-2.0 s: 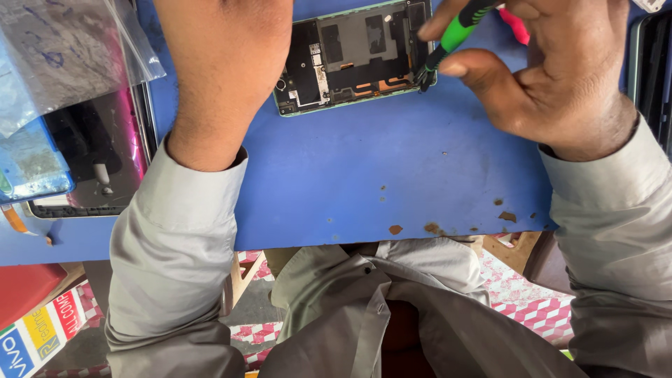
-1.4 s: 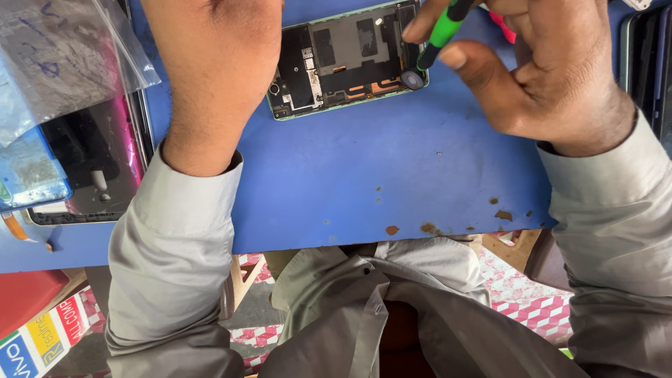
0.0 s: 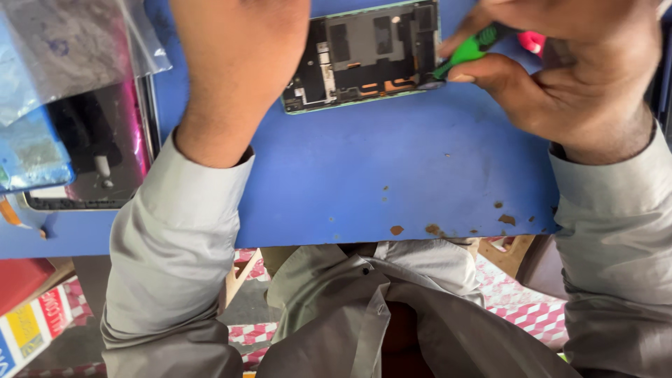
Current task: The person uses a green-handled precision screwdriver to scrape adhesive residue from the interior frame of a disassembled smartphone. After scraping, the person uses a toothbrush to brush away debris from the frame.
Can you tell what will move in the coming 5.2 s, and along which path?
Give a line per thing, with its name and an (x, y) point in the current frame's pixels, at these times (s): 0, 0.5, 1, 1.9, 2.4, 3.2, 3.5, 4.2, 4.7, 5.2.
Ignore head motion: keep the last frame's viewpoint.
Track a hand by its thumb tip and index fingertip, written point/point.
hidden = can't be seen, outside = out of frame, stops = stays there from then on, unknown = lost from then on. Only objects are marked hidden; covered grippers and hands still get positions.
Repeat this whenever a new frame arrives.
opened smartphone with mint-green frame: (360, 57) (351, 61) (340, 67) (337, 66) (345, 69) (385, 50) (388, 49) (403, 60) (389, 59) (388, 66)
green and black precision screwdriver: (469, 49) (472, 60) (491, 55) (478, 50) (468, 48) outside outside outside outside outside
right hand: (465, 72)/(491, 7) (477, 65)/outside (484, 72)/outside (477, 72)/outside (458, 70)/outside outside outside outside outside outside

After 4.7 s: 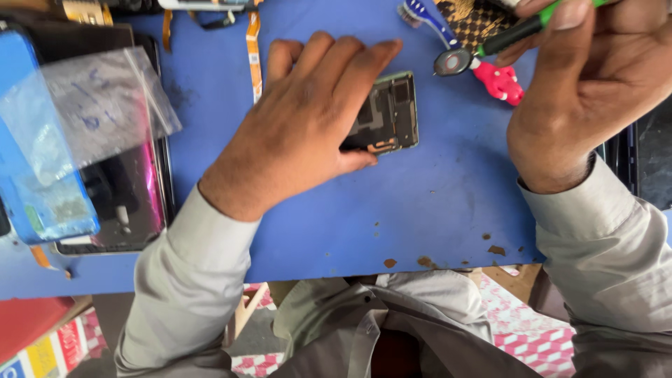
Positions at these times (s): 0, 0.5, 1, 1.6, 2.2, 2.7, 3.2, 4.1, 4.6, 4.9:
opened smartphone with mint-green frame: (365, 119) (365, 124) (386, 136) (388, 134) (385, 139) (374, 74) (396, 55) (393, 50) (390, 50) (381, 52)
green and black precision screwdriver: (550, 15) (538, 18) (489, 36) (469, 67) (443, 62) (476, 66) (512, 55) (528, 21) (525, 19) (516, 41)
left hand: (372, 165)/(396, 44) (366, 162)/(390, 49) (352, 129)/(400, 54) (361, 139)/(400, 59) (365, 144)/(407, 60) (274, 34)/(251, 61) (329, 35)/(291, 60) (329, 34)/outside (328, 30)/outside (316, 31)/outside
right hand: (575, 16)/(554, 14) (557, 23)/(531, 15) (512, 24)/(494, 51) (460, 32)/(452, 52) (410, 99)/(420, 56) (483, 50)/(489, 65) (509, 19)/(520, 25) (489, 36)/(506, 13) (484, 35)/(503, 31) outside/(523, 14)

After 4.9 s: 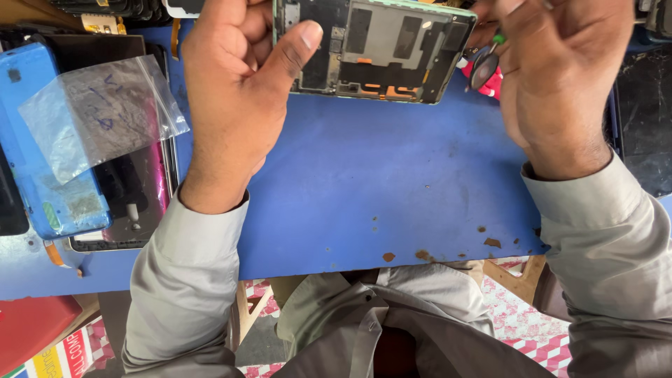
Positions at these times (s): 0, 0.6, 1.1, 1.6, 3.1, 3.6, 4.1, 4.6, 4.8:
opened smartphone with mint-green frame: (372, 50) (336, 108) (352, 116) (354, 116) (351, 29) (387, 24) (395, 32) (371, 12) (375, 15)
green and black precision screwdriver: (499, 39) (491, 4) (443, 19) (465, 26) (466, 15) stops
blue toothbrush with red handle: (467, 67) (467, 67) (467, 67) (467, 67) (397, 50) (478, 46) (414, 34) (404, 63) (399, 42)
left hand: (311, 32)/outside (327, 33)/(310, 15) (343, 54)/(325, 43) (348, 69)/(328, 42) (294, 20)/outside (340, 50)/(340, 8) (347, 67)/(342, 32) (321, 39)/outside (324, 40)/(318, 4)
right hand: outside/(503, 14) (514, 10)/outside (449, 39)/(455, 15) (455, 38)/(474, 43) (419, 62)/(409, 22) (462, 39)/outside (443, 59)/(431, 14) (419, 74)/(398, 49) (432, 65)/(404, 34)

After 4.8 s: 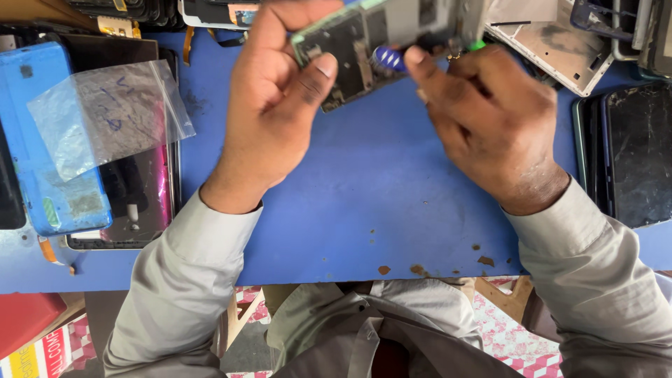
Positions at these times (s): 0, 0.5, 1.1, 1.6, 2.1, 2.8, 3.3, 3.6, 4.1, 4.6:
opened smartphone with mint-green frame: (386, 40) (374, 33) (392, 49) (415, 41) (428, 47) (405, 36) (394, 27) (401, 35) (390, 41) (373, 40)
blue toothbrush with red handle: (410, 68) (402, 73) (473, 42) (456, 38) (478, 75) (452, 73) (492, 46) (450, 68) (496, 42) (441, 55)
left hand: (336, 60)/(333, 25) (322, 46)/(317, 20) (344, 68)/(348, 19) (362, 86)/(381, 37) (353, 99)/(363, 29) (348, 92)/(344, 25) (345, 75)/(334, 13) (347, 77)/(336, 14) (339, 69)/(339, 22) (320, 49)/(318, 9)
right hand: (436, 88)/(412, 59) (430, 89)/(411, 71) (486, 69)/(478, 13) (471, 71)/(477, 30) (462, 74)/(483, 31) (448, 82)/(452, 43) (478, 52)/(497, 6) (453, 78)/(461, 40) (484, 62)/(503, 6) (443, 69)/(445, 30)

